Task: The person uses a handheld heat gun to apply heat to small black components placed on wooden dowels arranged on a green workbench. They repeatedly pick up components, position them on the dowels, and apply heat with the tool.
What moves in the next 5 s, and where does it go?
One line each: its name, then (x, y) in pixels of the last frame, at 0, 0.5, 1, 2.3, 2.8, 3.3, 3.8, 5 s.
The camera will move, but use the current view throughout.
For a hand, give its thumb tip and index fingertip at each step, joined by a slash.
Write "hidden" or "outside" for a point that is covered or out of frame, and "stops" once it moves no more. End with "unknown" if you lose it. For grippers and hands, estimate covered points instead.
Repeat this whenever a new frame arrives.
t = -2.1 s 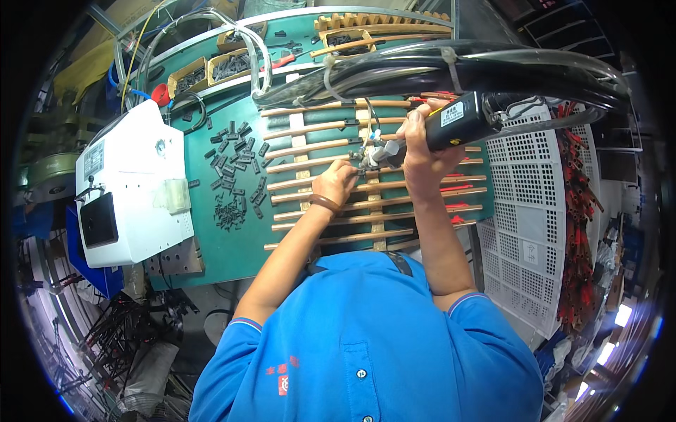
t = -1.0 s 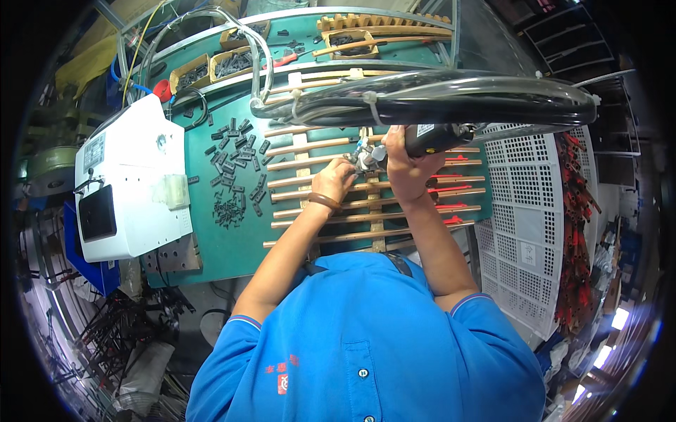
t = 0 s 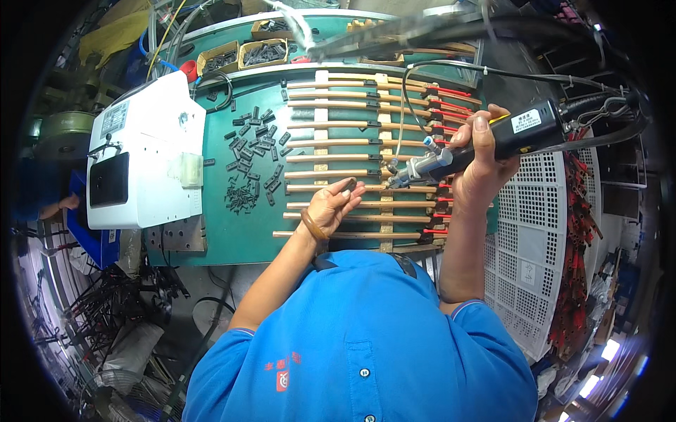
black handheld power tool with hoses: (499, 138) (499, 145) (477, 150) (436, 179) (432, 180) (514, 156) (502, 160) (503, 177)
small black plastic clip: (350, 187) (364, 188) (376, 186) hidden hidden (375, 190) stops
left hand: (349, 191)/(355, 179) (361, 192)/(363, 181) (375, 194)/(374, 186) (369, 194)/(369, 187) (370, 193)/(369, 187) (312, 182)/(309, 169) (280, 187)/(276, 177) (334, 196)/(345, 193)
right hand: (476, 119)/(490, 105) (467, 127)/(482, 113) (450, 139)/(467, 125) (411, 164)/(434, 152) (410, 160)/(429, 155) (492, 132)/(508, 115) (487, 140)/(501, 123) (475, 162)/(494, 143)

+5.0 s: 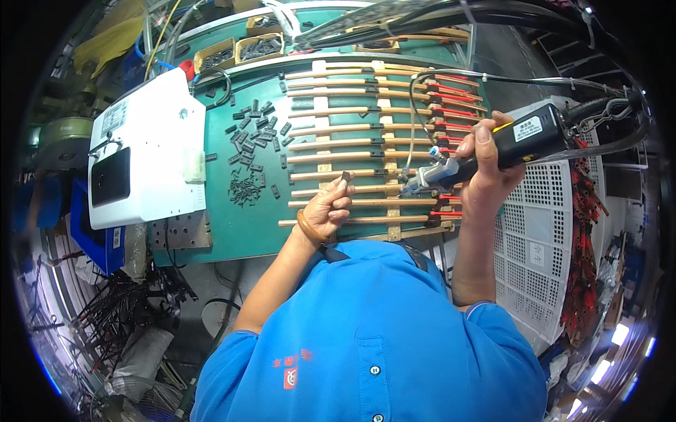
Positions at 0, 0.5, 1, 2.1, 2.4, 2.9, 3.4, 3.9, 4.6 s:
black handheld power tool with hoses: (507, 145) (504, 153) (486, 148) (453, 165) (447, 171) (473, 146) (512, 163) (499, 159) (472, 163)
small black plastic clip: (346, 176) (373, 189) (379, 187) hidden hidden (380, 187) stops
small black plastic clip: hidden hidden hidden hidden hidden hidden (360, 198) (370, 202) (379, 203)
left hand: (338, 181)/(349, 178) (369, 191)/(369, 180) (376, 193)/(374, 187) (375, 192)/(372, 189) (375, 192)/(371, 190) (371, 188)/(368, 175) (365, 204)/(365, 182) (363, 202)/(368, 195) (370, 207)/(372, 200)
right hand: (479, 131)/(495, 113) (473, 142)/(490, 124) (454, 137)/(474, 122) (420, 150)/(436, 142) (417, 152)/(426, 152) (446, 132)/(463, 118) (483, 148)/(496, 131) (465, 152)/(482, 135) (440, 159)/(460, 140)

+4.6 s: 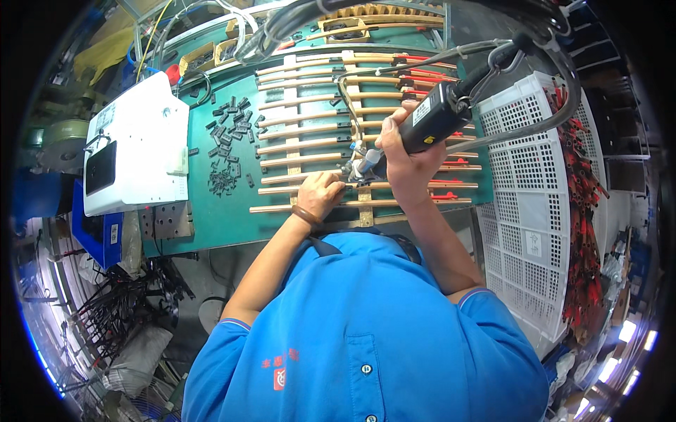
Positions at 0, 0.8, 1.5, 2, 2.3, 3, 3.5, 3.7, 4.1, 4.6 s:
black handheld power tool with hoses: (423, 127) (410, 139) (396, 155) (468, 128) (467, 135) (437, 159) (429, 157) (419, 160) (407, 166) (391, 181)
small black plastic clip: hidden hidden hidden hidden (253, 175) (326, 205) (338, 203) (339, 204) hidden hidden
left hand: (342, 191)/(342, 184) (345, 191)/(344, 185) (344, 191)/(341, 186) (271, 178)/(267, 173) (258, 178)/(248, 173) (326, 205)/(328, 196) (333, 205)/(335, 199) stops
right hand: (386, 125)/(406, 103) (373, 136)/(393, 117) (362, 152)/(378, 133) (427, 116)/(446, 95) (431, 123)/(448, 104) (397, 154)/(417, 134) (387, 152)/(408, 133) (380, 154)/(402, 135) (366, 160)/(390, 142) (352, 172)/(372, 158)

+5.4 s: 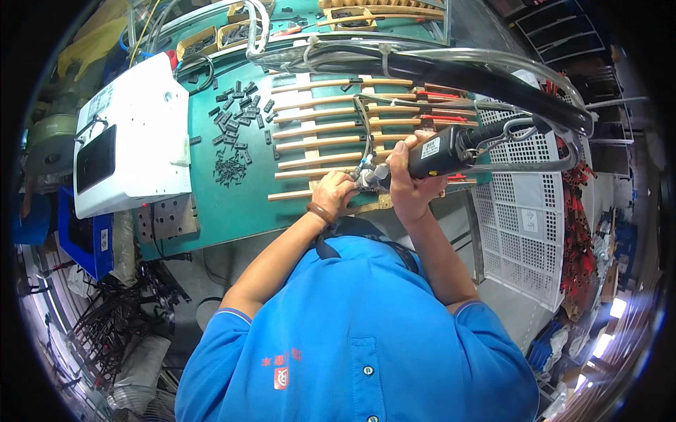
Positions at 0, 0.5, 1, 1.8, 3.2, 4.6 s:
black handheld power tool with hoses: (431, 156) (420, 150) (423, 137) (418, 135) (436, 133) (421, 153)
right hand: (393, 147)/(412, 133) (386, 142)/(394, 151) (387, 136)/(402, 126) (382, 134)/(399, 124) (435, 145)/(419, 115) (388, 143)/(397, 143)

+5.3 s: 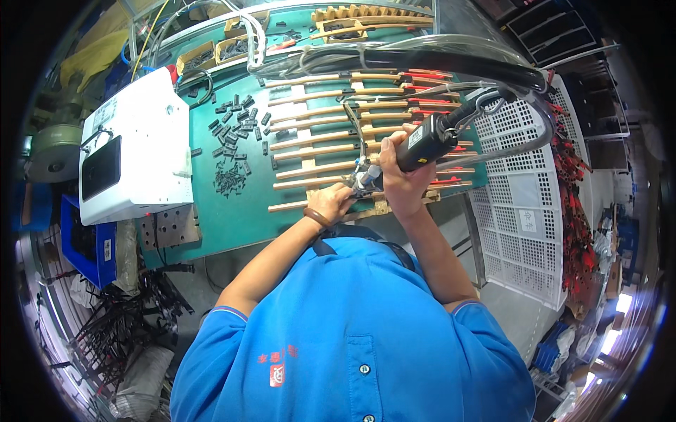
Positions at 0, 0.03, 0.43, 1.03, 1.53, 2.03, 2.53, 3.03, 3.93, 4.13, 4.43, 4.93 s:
black handheld power tool with hoses: (419, 146) (421, 146) (426, 144) (429, 144) (426, 151) (413, 161) (468, 125) (461, 125) (465, 136) (465, 138) (461, 140) (457, 139)
left hand: (353, 201)/(351, 195) (353, 201)/(352, 195) (352, 202)/(357, 194) (353, 201)/(355, 193) (352, 201)/(351, 194) (353, 203)/(348, 197) (349, 203)/(350, 196) (350, 200)/(351, 193) (228, 190)/(228, 185) (293, 191)/(295, 185) (345, 198)/(348, 200) (353, 202)/(356, 205)
right hand: (384, 144)/(396, 133) (385, 143)/(399, 131) (411, 158)/(414, 126) (421, 155)/(419, 127) (389, 143)/(404, 139) (379, 156)/(398, 138) (431, 119)/(444, 102) (430, 114)/(445, 96) (432, 124)/(448, 106) (429, 129)/(445, 109) (421, 133)/(440, 112) (419, 133)/(438, 112)

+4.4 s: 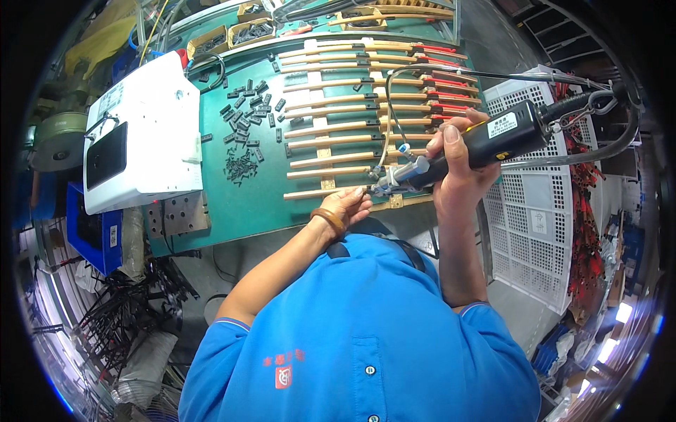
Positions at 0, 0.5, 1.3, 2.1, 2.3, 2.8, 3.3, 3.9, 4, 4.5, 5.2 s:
black handheld power tool with hoses: (488, 140) (484, 139) (482, 146) (460, 153) (459, 153) (449, 157) (440, 162) (482, 131) (499, 119) (490, 116) (487, 119)
left hand: (360, 189)/(363, 192) (369, 194)/(371, 197) (354, 185)/(368, 201) (366, 193)/(363, 186) (366, 193)/(363, 186) (358, 194)/(358, 188) (358, 193)/(357, 188) (361, 195)/(360, 187) (361, 186)/(361, 179) (370, 175)/(370, 167) (320, 159)/(321, 153)
right hand: (448, 130)/(468, 110) (446, 129)/(466, 109) (447, 136)/(465, 115) (425, 143)/(449, 126) (425, 143)/(444, 127) (412, 149)/(437, 131) (402, 151)/(422, 139) (451, 120)/(465, 102) (467, 106)/(482, 87) (456, 102)/(470, 85) (461, 104)/(476, 87)

